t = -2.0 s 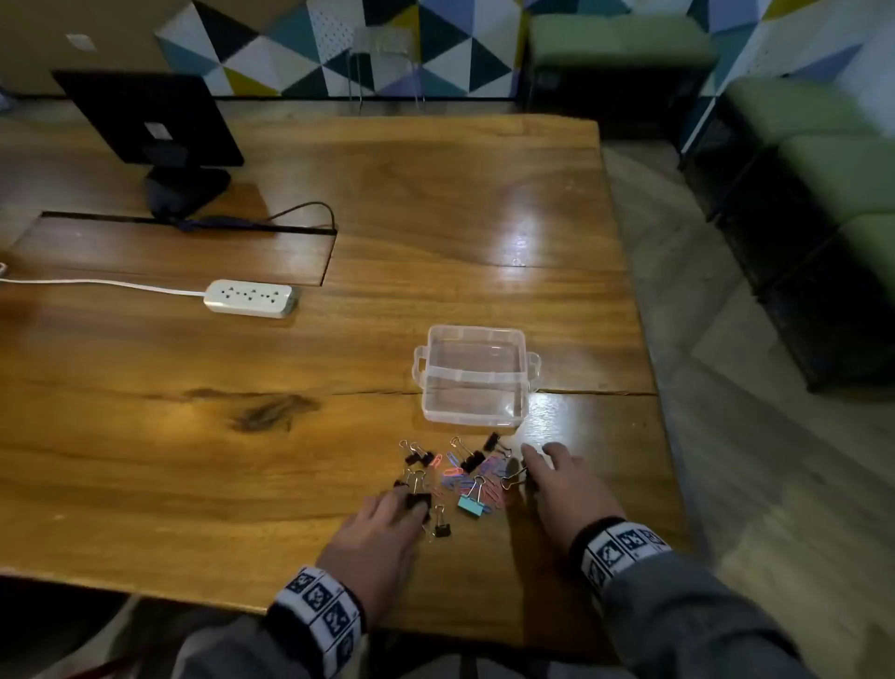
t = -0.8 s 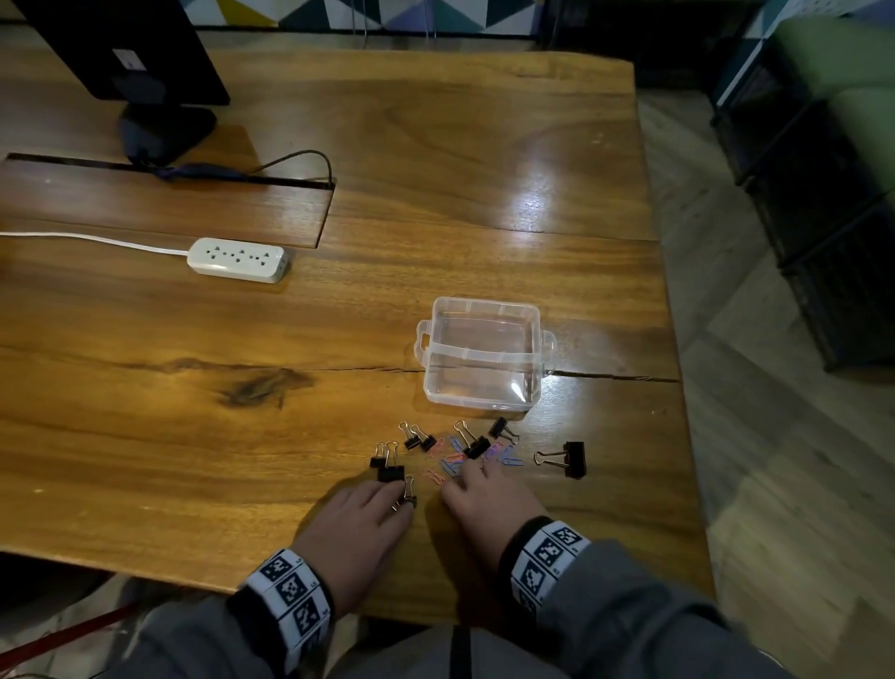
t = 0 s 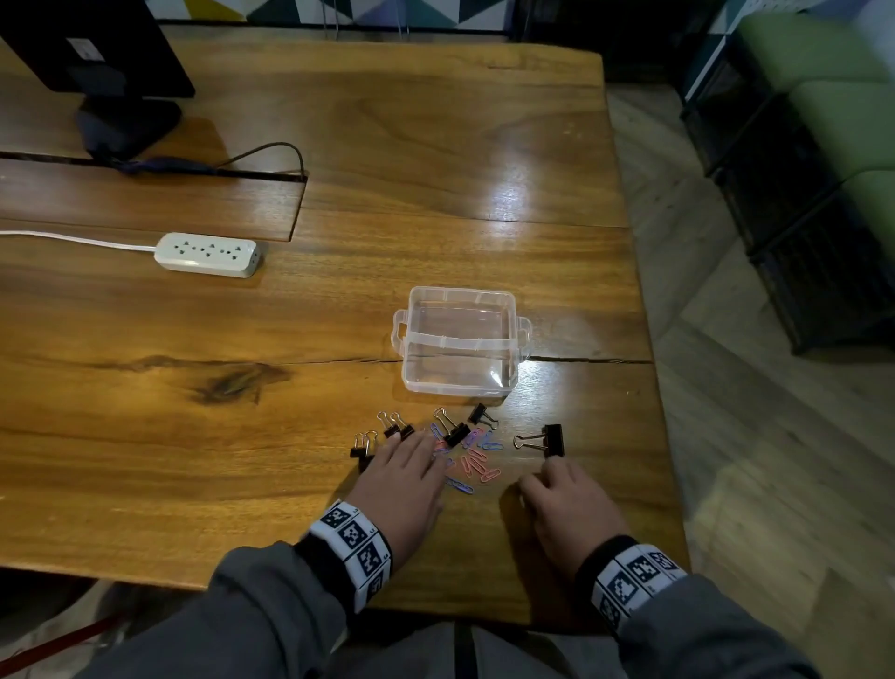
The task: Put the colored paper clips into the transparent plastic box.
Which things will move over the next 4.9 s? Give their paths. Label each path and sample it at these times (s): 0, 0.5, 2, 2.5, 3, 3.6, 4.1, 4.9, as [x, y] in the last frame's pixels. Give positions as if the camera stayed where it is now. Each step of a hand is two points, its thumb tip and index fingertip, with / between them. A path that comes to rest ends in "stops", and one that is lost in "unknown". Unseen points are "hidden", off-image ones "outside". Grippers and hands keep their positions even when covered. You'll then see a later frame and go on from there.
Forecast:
colored paper clips: [470, 458] [456, 450] [457, 444] [456, 469] stops
left hand: [448, 491]/[447, 443] [455, 496]/[453, 446] [432, 451]/[436, 456] [438, 371]/[439, 364] [430, 500]/[435, 473] [418, 486]/[422, 473] [439, 477]/[452, 451] [430, 466]/[441, 457]
right hand: [537, 523]/[525, 494] [467, 499]/[453, 451] [473, 454]/[468, 453] [489, 368]/[489, 371] [479, 497]/[468, 458] [500, 469]/[488, 436] [468, 472]/[459, 447] [471, 471]/[470, 452]

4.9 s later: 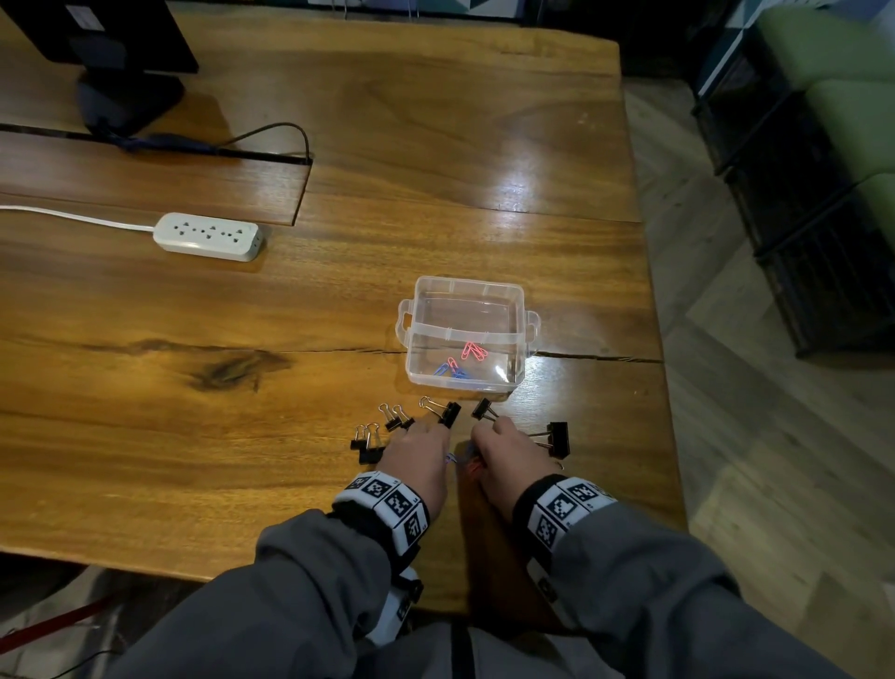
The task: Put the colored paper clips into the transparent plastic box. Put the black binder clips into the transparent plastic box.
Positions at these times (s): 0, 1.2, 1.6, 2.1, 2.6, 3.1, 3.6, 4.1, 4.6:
colored paper clips: [464, 463] [461, 369] [462, 358] stops
left hand: [433, 460]/[444, 451] [436, 387]/[434, 381] [438, 437]/[441, 429] [446, 455]/[451, 449] [441, 464]/[455, 450] [449, 462]/[456, 442] [445, 478]/[474, 451] [430, 450]/[439, 454] [449, 486]/[456, 480]
right hand: [474, 467]/[474, 448] [492, 382]/[499, 383] [488, 436]/[493, 436] [475, 445]/[468, 441] [470, 456]/[467, 446] [490, 363]/[498, 359] [564, 459]/[564, 448] [535, 489]/[547, 463] [521, 495]/[524, 475]

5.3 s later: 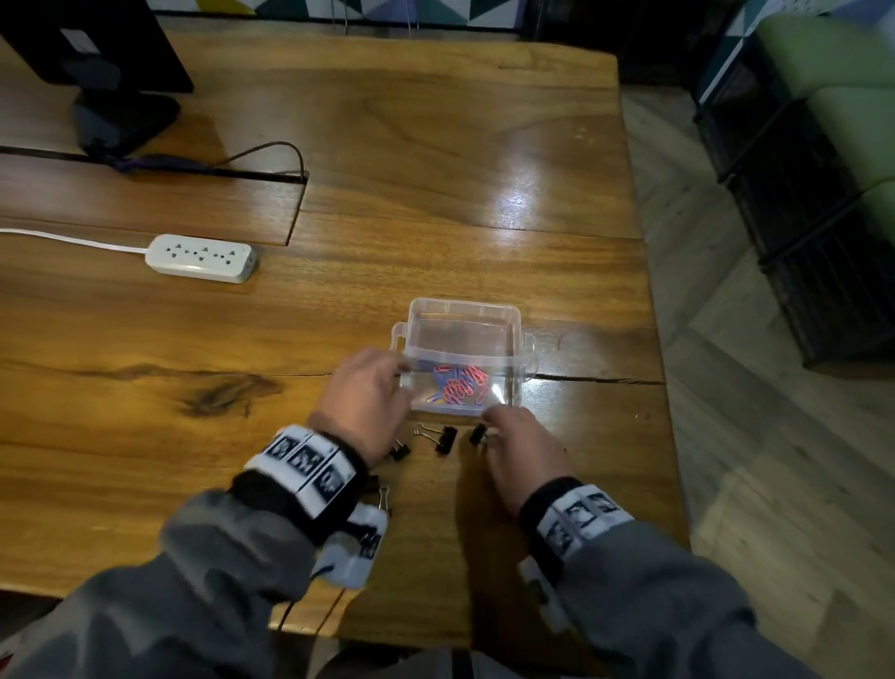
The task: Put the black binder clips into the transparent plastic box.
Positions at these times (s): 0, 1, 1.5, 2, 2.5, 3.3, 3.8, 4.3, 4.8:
teal binder clip: hidden [485, 340] [419, 337] stops
small black binder clip: [478, 434] [491, 325] [450, 336] stops
medium black binder clip: [445, 440] [445, 440] [448, 447] [450, 456] [454, 464] [450, 472] [436, 495] [448, 471] [460, 448]
medium black binder clip: [365, 474] [365, 474] [365, 474] [365, 474] [365, 474] [365, 474] [365, 474] [365, 474] [372, 458]
left hand: [413, 385]/[414, 370] [380, 502]/[384, 473] [350, 485]/[350, 484] [377, 504]/[374, 488] [375, 470]/[365, 469] [343, 501]/[355, 480] [346, 504]/[360, 488] [351, 447]/[342, 458] [397, 459]/[359, 446]
right hand: [493, 442]/[479, 425] [478, 310]/[479, 307] [433, 456]/[424, 432] [436, 461]/[428, 425] [429, 450]/[435, 441] [439, 456]/[435, 445] [413, 471]/[416, 466] [392, 494]/[387, 477] [441, 424]/[442, 426]

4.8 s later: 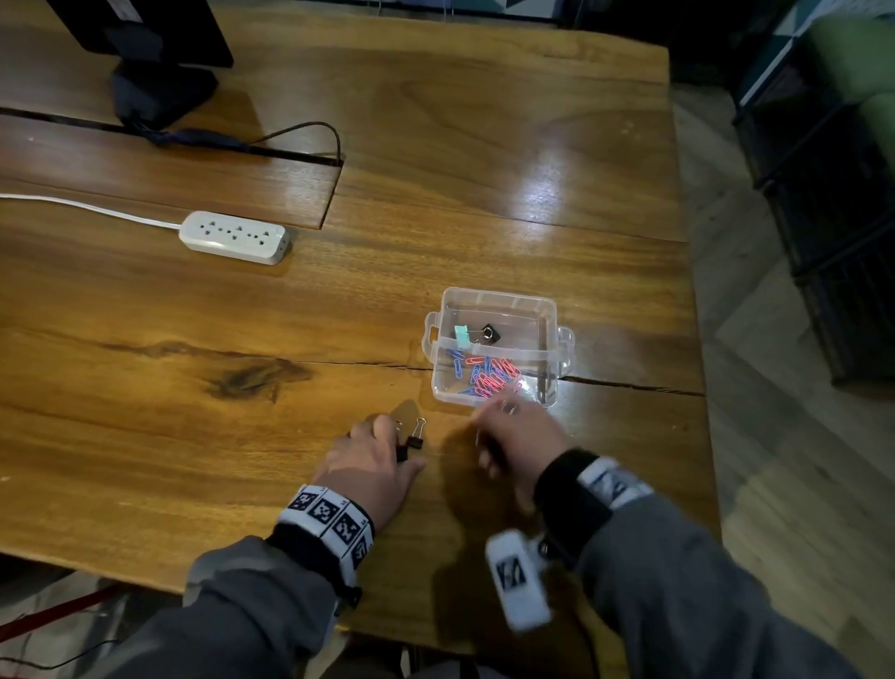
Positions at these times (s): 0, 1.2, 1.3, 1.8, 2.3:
large black binder clip: hidden [559, 466] [557, 465] [587, 458] [510, 324]
medium black binder clip: [492, 448] [510, 327] [510, 327] [510, 327] hidden
small black binder clip: [415, 441] [415, 441] [415, 441] [415, 441] [425, 406]
medium black binder clip: [401, 452] [473, 311] stops
left hand: [424, 454]/[386, 438] [405, 398]/[383, 385] [404, 453]/[370, 428] [392, 416]/[393, 424] [440, 407]/[423, 402]
right hand: [474, 422]/[475, 424] [568, 478]/[555, 439] [564, 470]/[557, 437] [585, 461]/[589, 461] [535, 322]/[539, 319]

